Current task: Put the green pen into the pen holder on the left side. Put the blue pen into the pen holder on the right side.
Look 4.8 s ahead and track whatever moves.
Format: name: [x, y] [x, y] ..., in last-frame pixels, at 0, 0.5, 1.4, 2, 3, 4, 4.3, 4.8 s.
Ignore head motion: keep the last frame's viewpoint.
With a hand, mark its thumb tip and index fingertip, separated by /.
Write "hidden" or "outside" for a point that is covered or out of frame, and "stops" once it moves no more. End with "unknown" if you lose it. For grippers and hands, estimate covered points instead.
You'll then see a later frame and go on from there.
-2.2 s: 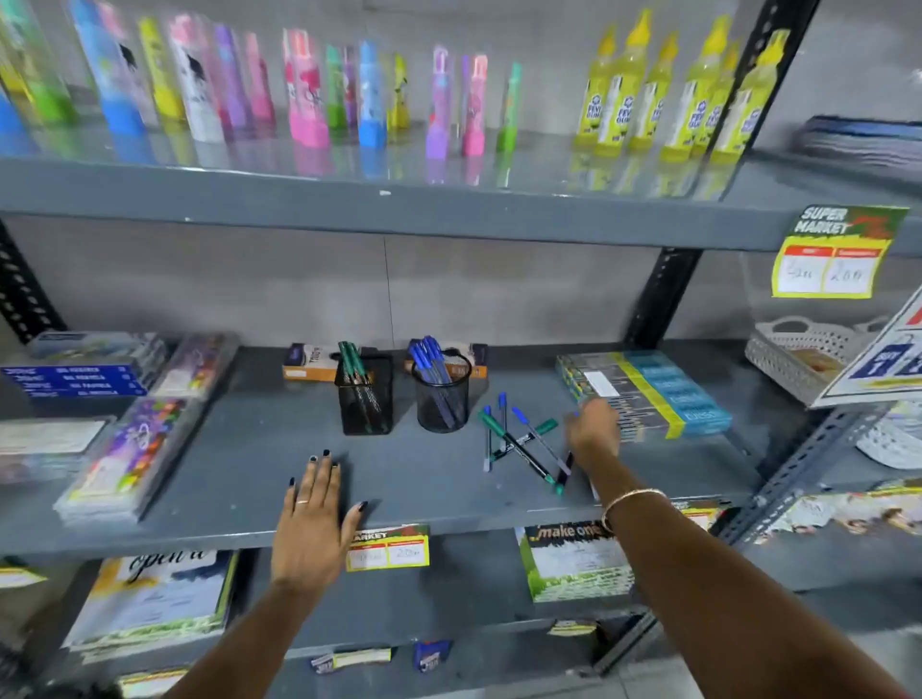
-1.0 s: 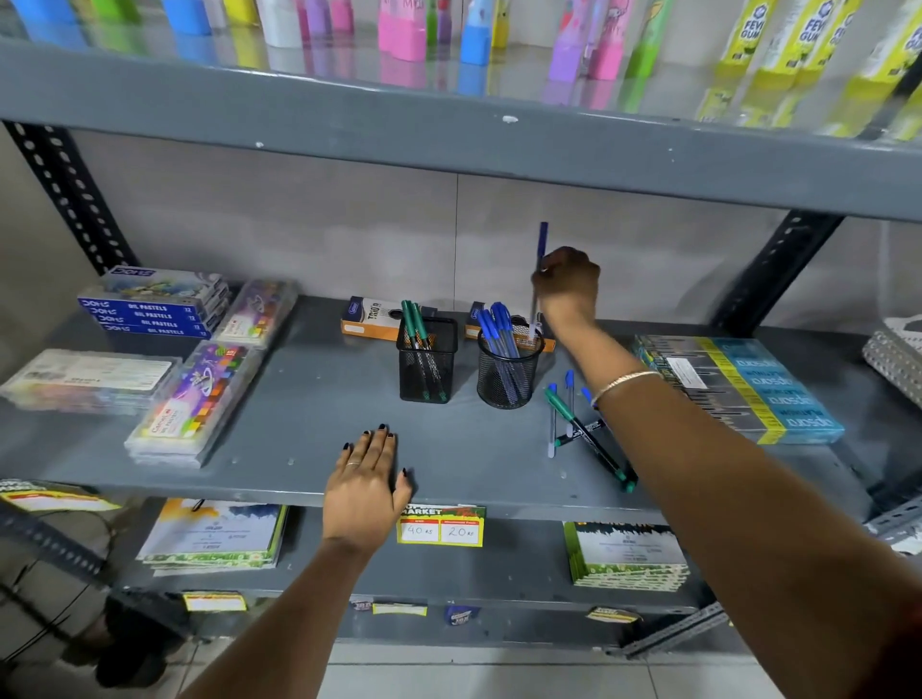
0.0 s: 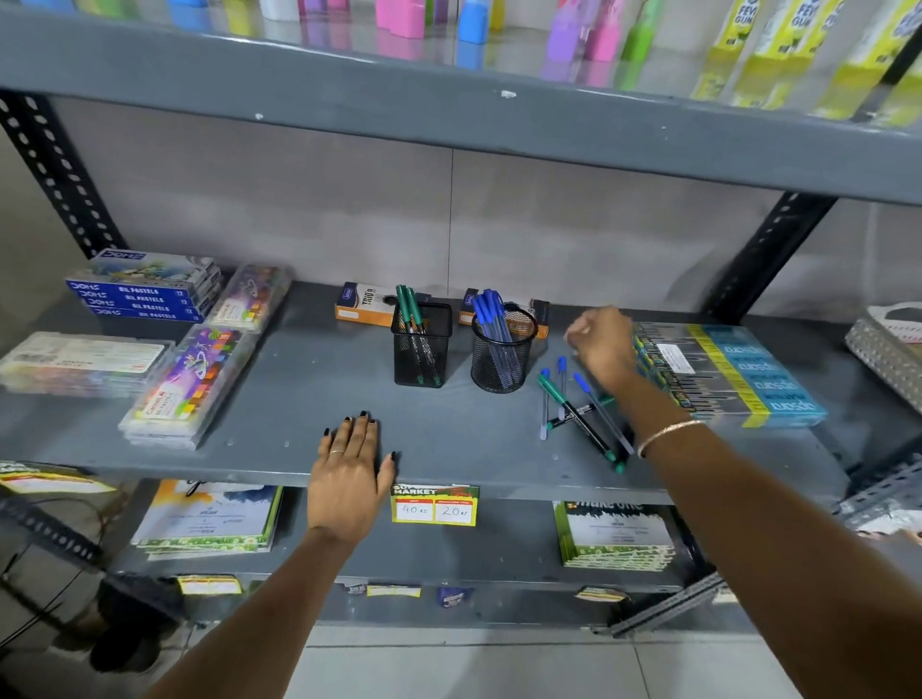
green pen: [578, 418] [573, 410] [423, 325] hidden hidden hidden hidden hidden
blue pen: [562, 388] [562, 388] [562, 388] [562, 388] [563, 349] [499, 332] hidden hidden
left hand: [385, 452]/[364, 434] [383, 453]/[366, 438] [357, 453]/[336, 438] [357, 451]/[336, 435] stops
right hand: [581, 337]/[572, 337] [571, 382]/[572, 373] [426, 310]/[434, 296] [530, 283]/[531, 282] [571, 357]/[564, 354] [492, 332]/[501, 319] [547, 304]/[557, 301] [543, 386]/[550, 384]

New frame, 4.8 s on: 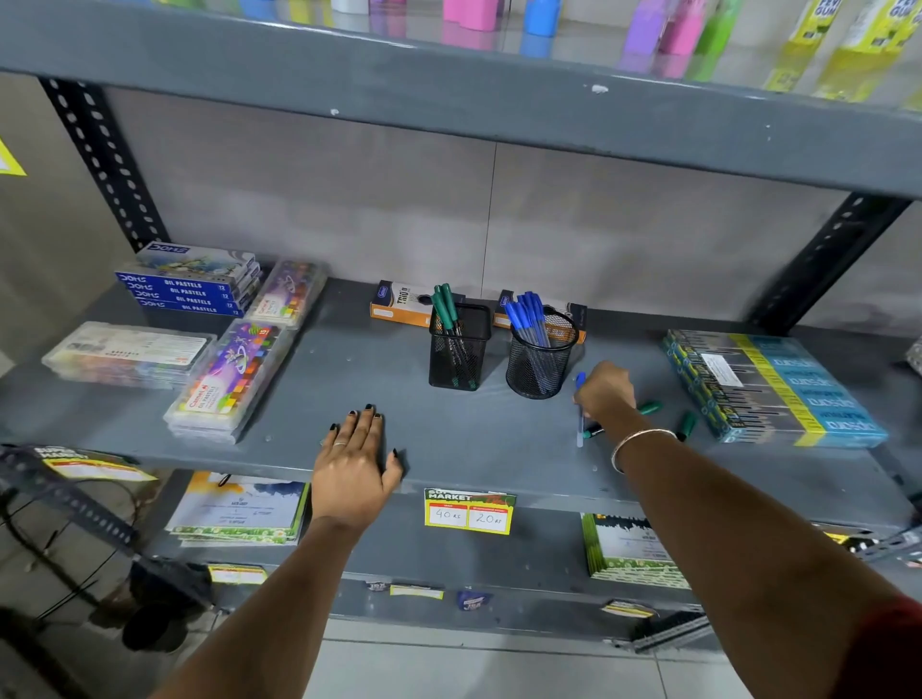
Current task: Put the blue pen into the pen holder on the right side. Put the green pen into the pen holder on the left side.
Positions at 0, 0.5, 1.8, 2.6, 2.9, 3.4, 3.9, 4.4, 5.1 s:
blue pen: [581, 408] [590, 292] [546, 275] hidden hidden hidden hidden hidden hidden
blue pen: [639, 422] [639, 422] [639, 422] [639, 422] [639, 422] [640, 424] [616, 306] [534, 331] hidden
right hand: [581, 394]/[589, 391] [589, 273]/[594, 273] [548, 265]/[559, 256] [619, 328]/[625, 331] [607, 406]/[617, 401] [642, 397]/[653, 386] [617, 282]/[621, 279] [542, 314]/[547, 313] [615, 402]/[614, 406]

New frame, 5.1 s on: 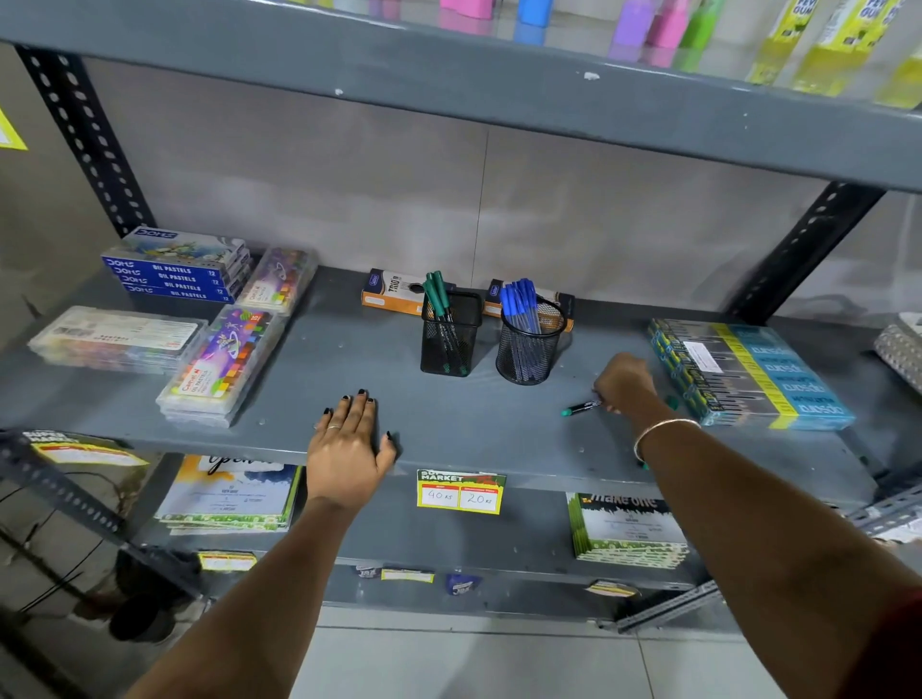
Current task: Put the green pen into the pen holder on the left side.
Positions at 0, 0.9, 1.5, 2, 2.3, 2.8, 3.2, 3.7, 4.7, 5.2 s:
green pen: [595, 404] [473, 244] [434, 310] hidden hidden hidden hidden hidden hidden hidden
green pen: [666, 415] [666, 415] [666, 415] [666, 415] [666, 415] [657, 437] [649, 434] [616, 347] [419, 293] hidden
right hand: [601, 387]/[600, 391] [481, 251]/[486, 227] [459, 303]/[459, 293] [485, 276]/[486, 271] [583, 289]/[582, 288] [663, 400]/[670, 394] [656, 410]/[684, 402] [615, 341]/[623, 339] [464, 295]/[463, 289] [495, 276]/[486, 273]

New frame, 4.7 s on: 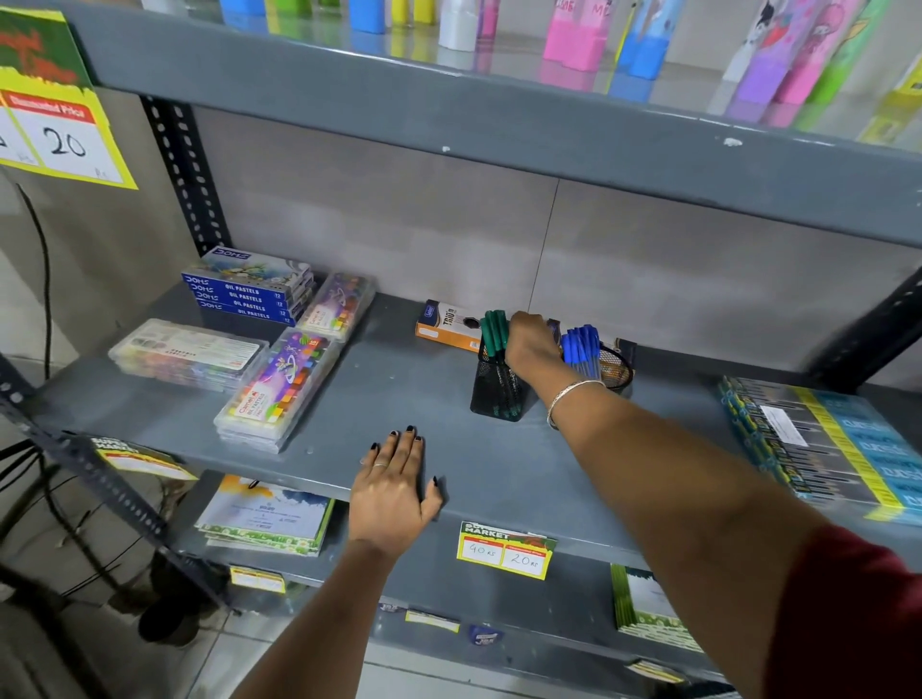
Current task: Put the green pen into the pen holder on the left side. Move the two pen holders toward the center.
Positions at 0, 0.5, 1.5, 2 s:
square black mesh pen holder: [501, 380] [501, 380] [505, 374] [503, 426]
round black mesh pen holder: [596, 378] [596, 378] [597, 390] [625, 451]
left hand: [431, 481]/[408, 459] [432, 481]/[411, 456] [530, 401]/[477, 369] [530, 462]/[482, 434]
right hand: [523, 338]/[522, 330] [559, 321]/[548, 317] [561, 413]/[615, 390] [581, 469]/[632, 453]

